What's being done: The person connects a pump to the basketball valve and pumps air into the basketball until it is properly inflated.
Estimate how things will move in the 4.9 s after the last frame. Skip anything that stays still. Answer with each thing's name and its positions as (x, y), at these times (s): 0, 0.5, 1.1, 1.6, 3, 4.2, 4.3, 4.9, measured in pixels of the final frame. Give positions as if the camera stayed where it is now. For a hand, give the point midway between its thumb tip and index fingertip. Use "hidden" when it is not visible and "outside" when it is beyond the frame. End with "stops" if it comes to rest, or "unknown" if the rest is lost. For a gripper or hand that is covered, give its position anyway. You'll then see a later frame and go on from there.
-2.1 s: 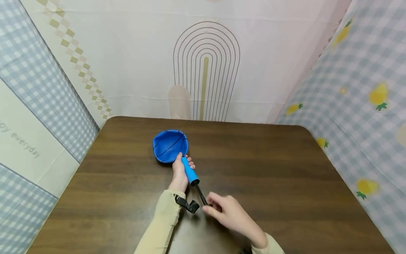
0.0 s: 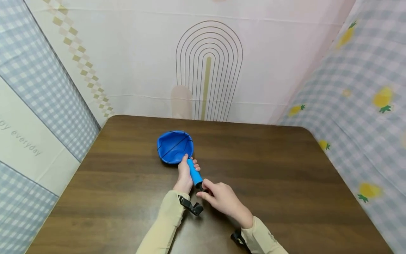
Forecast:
right hand: (203, 195) (217, 219) (203, 192) (215, 218) (217, 205) (220, 210) (217, 205) (209, 203)

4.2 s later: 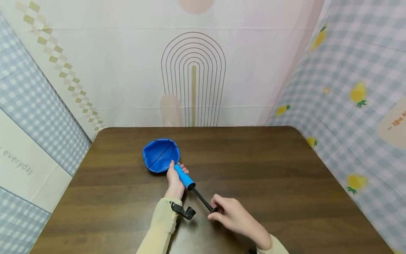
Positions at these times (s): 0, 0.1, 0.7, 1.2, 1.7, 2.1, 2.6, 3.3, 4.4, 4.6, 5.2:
right hand: (212, 212) (209, 208) (202, 207) (212, 220) (198, 195) (201, 213) (204, 218) (193, 200) (194, 197) (192, 195) (201, 220)

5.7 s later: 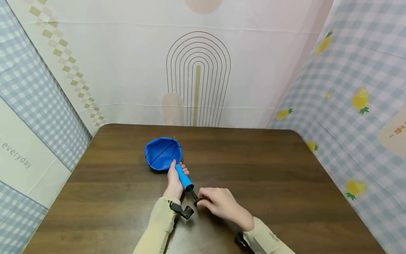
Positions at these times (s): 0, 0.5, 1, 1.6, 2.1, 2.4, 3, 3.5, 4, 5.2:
right hand: (200, 203) (194, 197) (206, 226) (200, 204) (197, 202) (208, 222) (202, 204) (195, 200) (209, 225) (202, 212)

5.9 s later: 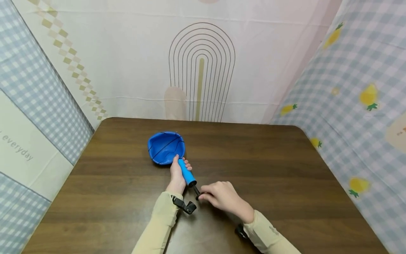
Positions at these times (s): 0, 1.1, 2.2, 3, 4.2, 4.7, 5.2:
blue hand pump with black plunger: (188, 176) (187, 178) (190, 184) stops
right hand: (204, 198) (213, 216) (214, 220) (202, 202) (203, 204) (208, 214) (212, 224)

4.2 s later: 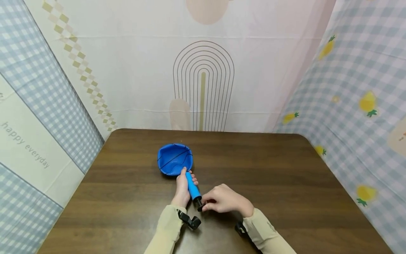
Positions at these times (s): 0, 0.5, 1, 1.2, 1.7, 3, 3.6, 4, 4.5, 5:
right hand: (206, 209) (210, 218) (214, 228) (209, 213) (204, 210) (214, 210) (221, 213) (209, 202) (225, 224) (213, 208)

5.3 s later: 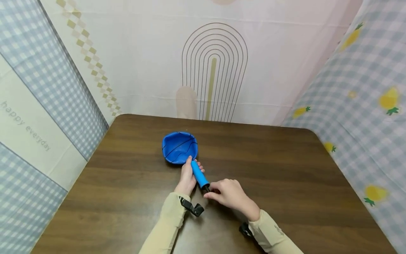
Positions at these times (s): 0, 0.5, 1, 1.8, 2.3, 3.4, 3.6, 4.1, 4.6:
deflated blue basketball: (180, 147) (179, 148) (179, 148) (179, 143) (176, 140) (177, 140) (177, 140) (183, 143) (182, 144)
blue hand pump with black plunger: (201, 179) (202, 178) (203, 177) (202, 170) (197, 166) (195, 171) (196, 171) (200, 175) (199, 174)
left hand: (195, 158) (195, 157) (195, 157) (193, 152) (190, 148) (189, 149) (191, 149) (196, 153) (193, 152)
right hand: (212, 196) (228, 217) (223, 205) (216, 191) (221, 197) (220, 213) (215, 206) (210, 195) (220, 215)

